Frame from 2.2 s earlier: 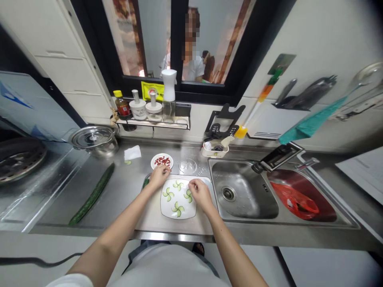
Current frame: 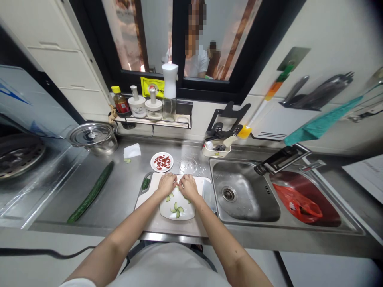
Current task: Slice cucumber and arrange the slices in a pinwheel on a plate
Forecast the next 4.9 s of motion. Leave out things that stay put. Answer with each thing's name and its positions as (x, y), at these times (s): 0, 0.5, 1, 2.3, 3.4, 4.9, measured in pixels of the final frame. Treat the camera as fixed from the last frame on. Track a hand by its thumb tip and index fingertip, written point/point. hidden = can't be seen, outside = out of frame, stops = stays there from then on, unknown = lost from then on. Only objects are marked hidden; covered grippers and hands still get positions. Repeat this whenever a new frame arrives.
small red chili piece: hidden hidden hidden hidden (160, 165) (184, 194)
left hand: (176, 182)/(176, 181) (176, 182)/(176, 181) (177, 183)/(176, 181) (156, 164)/(155, 165) (161, 166)/(160, 167) (186, 197)/(183, 190)
right hand: (179, 183)/(180, 185) (180, 183)/(180, 184) (180, 183)/(180, 184) (191, 201)/(190, 202) (193, 204)/(190, 206) (189, 196)/(187, 197)

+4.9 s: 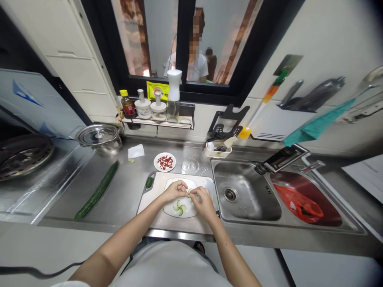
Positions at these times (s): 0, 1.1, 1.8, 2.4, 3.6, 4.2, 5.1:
left hand: (190, 194)/(187, 188) (183, 192)/(184, 188) (188, 193)/(188, 191) (188, 192)/(189, 191) (189, 192)/(190, 192) (187, 191)/(188, 190) (183, 190)/(185, 189)

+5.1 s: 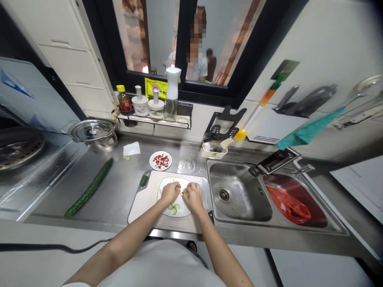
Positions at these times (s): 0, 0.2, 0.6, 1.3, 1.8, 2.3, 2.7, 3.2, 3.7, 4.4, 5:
left hand: (178, 189)/(180, 188) (178, 189)/(180, 188) (178, 189)/(180, 188) (183, 191)/(184, 190) (184, 192)/(184, 191) (183, 191)/(184, 190) (179, 187)/(180, 186) (160, 166)/(160, 165) (158, 161)/(158, 160) (161, 156)/(160, 159) (161, 158)/(161, 159)
right hand: (185, 192)/(185, 192) (185, 192)/(184, 192) (188, 191)/(186, 192) (188, 194)/(186, 194) (189, 193)/(188, 193) (189, 192)/(188, 191) (195, 192)/(194, 192) (194, 206)/(191, 207) (191, 205)/(189, 206) (191, 205)/(189, 206) (187, 202)/(184, 204)

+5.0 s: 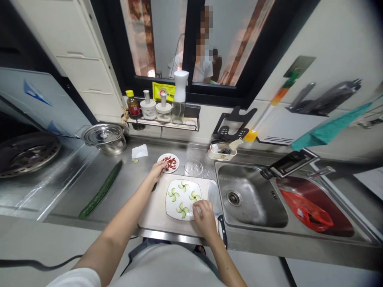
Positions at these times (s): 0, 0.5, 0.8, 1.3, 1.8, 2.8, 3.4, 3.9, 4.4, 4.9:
small red chili piece: (167, 163) (170, 169) (182, 190) (183, 200) (183, 207) hidden hidden (183, 211) stops
left hand: (169, 161)/(169, 162) (172, 166)/(173, 169) (183, 190)/(181, 192) (183, 199)/(181, 202) (180, 204)/(180, 205) (181, 204)/(182, 207) (181, 205)/(182, 208) (177, 196)/(178, 197) (165, 170)/(165, 169) (168, 164)/(167, 164)
right hand: (197, 207)/(193, 208) (196, 205)/(193, 207) (193, 203)/(191, 203) (186, 201)/(184, 201) (185, 206)/(184, 208) (187, 205)/(186, 208) (187, 206)/(185, 209) (190, 204)/(188, 207) (192, 201)/(191, 204) (198, 203)/(196, 207)

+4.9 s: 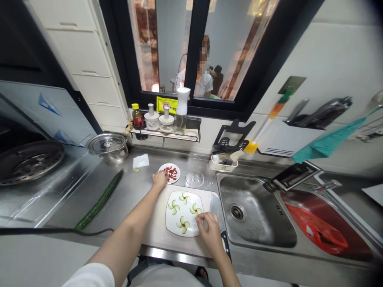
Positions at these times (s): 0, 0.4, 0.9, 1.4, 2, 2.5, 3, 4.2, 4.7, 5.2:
small red chili piece: hidden hidden hidden hidden (162, 176) (162, 178) (168, 176) (179, 194) (178, 201) (174, 206)
left hand: (168, 175)/(167, 175) (168, 174)/(169, 173) (169, 173)/(169, 172) (168, 173)/(167, 176) (162, 178)/(161, 180) (162, 180)/(160, 181) (170, 176)/(169, 179) (178, 195)/(177, 195) (173, 197)/(172, 195) (169, 203)/(170, 202)
right hand: (199, 217)/(197, 221) (202, 220)/(200, 224) (202, 220)/(200, 224) (199, 218)/(198, 221) (198, 219)/(197, 223) (197, 219)/(196, 222) (196, 216)/(194, 219) (181, 196)/(179, 195) (179, 201)/(178, 202) (175, 205)/(175, 206)

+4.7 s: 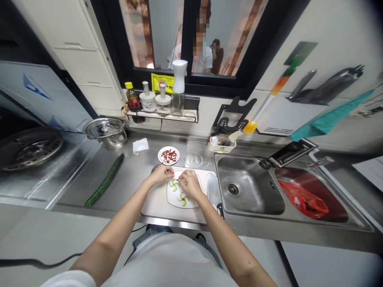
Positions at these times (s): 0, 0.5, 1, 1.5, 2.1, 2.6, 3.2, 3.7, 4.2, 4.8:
left hand: (173, 176)/(173, 175) (170, 182)/(171, 181) (171, 182)/(172, 182) (172, 183)/(172, 183) (172, 182)/(172, 182) (173, 183)/(172, 182) (167, 178)/(168, 175) (162, 183)/(161, 180) (166, 192)/(168, 188) (168, 192)/(168, 186)
right hand: (179, 179)/(179, 180) (176, 183)/(176, 184) (176, 183)/(176, 185) (176, 183)/(176, 184) (177, 183)/(178, 184) (176, 183)/(177, 184) (189, 174)/(188, 175) (204, 195)/(204, 191) (200, 200)/(199, 195) (202, 198)/(201, 195)

